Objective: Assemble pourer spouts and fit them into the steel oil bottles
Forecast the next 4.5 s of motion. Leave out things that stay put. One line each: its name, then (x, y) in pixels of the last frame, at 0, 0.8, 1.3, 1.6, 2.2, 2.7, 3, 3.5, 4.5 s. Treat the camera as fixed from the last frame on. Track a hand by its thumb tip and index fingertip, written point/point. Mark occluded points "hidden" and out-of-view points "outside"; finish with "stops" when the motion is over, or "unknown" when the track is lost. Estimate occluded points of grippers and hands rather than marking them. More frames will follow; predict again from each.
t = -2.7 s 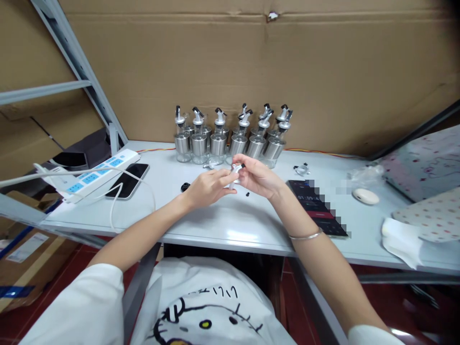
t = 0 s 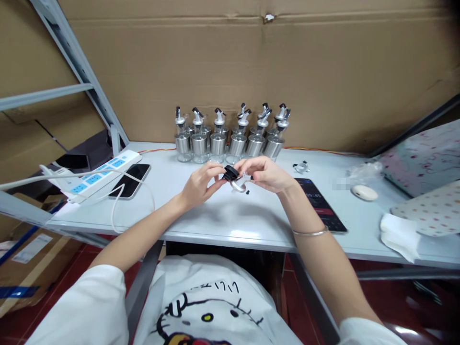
silver pourer spout body: (240, 184) (247, 160) (240, 163) (236, 164) (235, 164) (237, 161) (245, 147) (226, 153) (225, 162)
black ribbed stopper: (231, 173) (230, 173) (229, 171) (228, 172) (229, 171) (229, 168) (236, 150) (226, 158) (225, 169)
left hand: (224, 181)/(227, 175) (223, 180)/(228, 176) (223, 177)/(225, 175) (222, 177)/(223, 175) (224, 178)/(234, 159) (225, 172)/(237, 158) (231, 155)/(238, 145) (225, 162)/(223, 153) (220, 176)/(216, 177)
right hand: (253, 177)/(242, 175) (261, 152)/(246, 155) (251, 155)/(240, 157) (248, 155)/(237, 157) (246, 154)/(235, 157) (247, 152)/(234, 154) (255, 143)/(242, 146) (228, 163)/(231, 154) (228, 177)/(227, 167)

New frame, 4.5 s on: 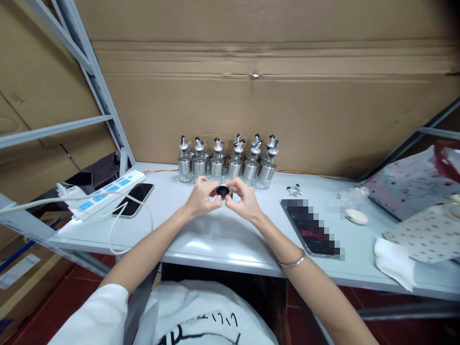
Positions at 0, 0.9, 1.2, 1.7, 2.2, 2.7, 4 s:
black spout lever: (231, 197) (231, 197) (231, 197) (231, 197) (236, 200) (236, 201) (227, 181)
left hand: (219, 197)/(215, 198) (224, 192)/(226, 183) (226, 192)/(228, 181) (224, 189)/(224, 180) (215, 194)/(222, 189) (220, 197)/(224, 189) (219, 194)/(227, 175)
right hand: (226, 199)/(225, 189) (228, 193)/(228, 187) (229, 189)/(228, 187) (231, 193)/(229, 194) (236, 199)/(237, 196) (234, 193)/(235, 191) (231, 185)/(231, 189)

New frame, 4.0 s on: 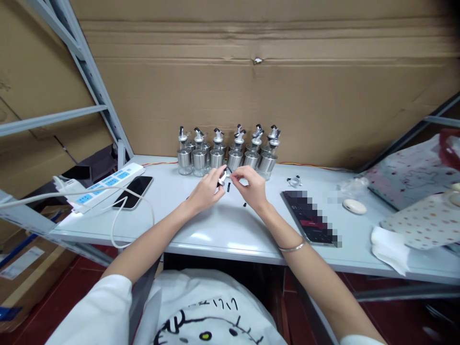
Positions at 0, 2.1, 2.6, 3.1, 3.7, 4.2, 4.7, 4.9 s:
left hand: (220, 186)/(228, 166) (221, 189)/(227, 177) (222, 190)/(226, 172) (221, 189)/(229, 171) (224, 186)/(224, 173) (220, 186)/(221, 162) stops

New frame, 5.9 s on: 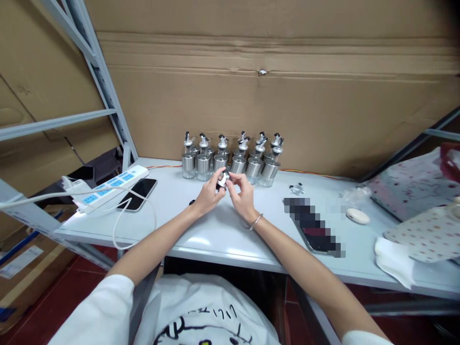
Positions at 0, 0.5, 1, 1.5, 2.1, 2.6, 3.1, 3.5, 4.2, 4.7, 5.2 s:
silver pourer spout body: (223, 179) (218, 178) (228, 181) (262, 157) hidden hidden hidden hidden hidden hidden hidden
steel and glass oil bottle: hidden hidden hidden hidden hidden hidden (228, 134) (243, 105) (236, 163) (223, 184) (218, 201)
left hand: (222, 188)/(225, 169) (221, 185)/(219, 167) (227, 192)/(227, 167) (157, 197)/(149, 186) (153, 206)/(146, 200) (150, 208)/(138, 200) (149, 209)/(141, 208) (168, 214)/(166, 200) (222, 170)/(226, 139) (221, 159)/(229, 137) (221, 160)/(229, 141)
right hand: (229, 181)/(228, 176) (223, 183)/(221, 179) (223, 181)/(223, 179) (256, 152)/(251, 154) (224, 135)/(225, 131) (223, 140)/(225, 135) (232, 116)/(230, 115) (270, 88)/(264, 92) (246, 150)/(243, 150) (231, 172)/(228, 172) (227, 187)/(224, 187)

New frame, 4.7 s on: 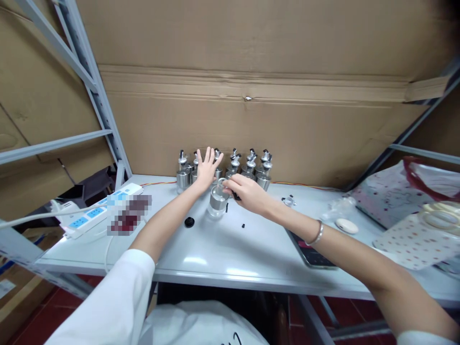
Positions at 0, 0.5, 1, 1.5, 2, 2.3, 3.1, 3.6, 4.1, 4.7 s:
silver pourer spout body: hidden hidden hidden hidden (249, 189) (243, 183) (227, 190) (227, 194) (226, 196) (229, 194)
steel and glass oil bottle: (218, 199) (214, 217) (222, 220) (223, 220) (223, 220) (223, 221) (224, 221) (224, 222) (224, 225) (225, 226)
left hand: (215, 175)/(222, 154) (215, 176)/(222, 158) (187, 182)/(185, 176) (200, 204)/(199, 201) (207, 195)/(207, 187) (233, 209)/(225, 189) (232, 209)/(227, 208) (232, 210)/(224, 210) (231, 211)/(225, 210) (228, 211)/(219, 198)
right hand: (225, 189)/(222, 189) (222, 203)/(219, 203) (226, 204)/(229, 205) (226, 200)/(227, 198) (254, 170)/(247, 180) (252, 160)/(247, 176) (224, 170)/(229, 183) (224, 174)/(228, 186) (221, 177)/(227, 188) (219, 201)/(222, 185)

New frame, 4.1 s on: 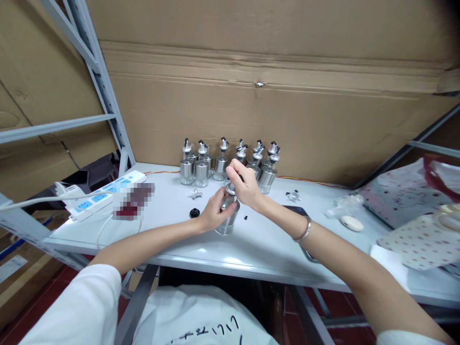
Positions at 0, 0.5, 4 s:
silver pourer spout body: (231, 187) (235, 185) (224, 155)
steel and glass oil bottle: (226, 216) (228, 217) (221, 174)
silver pourer spout body: (195, 195) (195, 195) (220, 215)
left hand: (236, 203)/(229, 201) (232, 202)/(223, 189) unknown
right hand: (227, 167)/(233, 178) (224, 192)/(227, 176) (217, 199)/(227, 214)

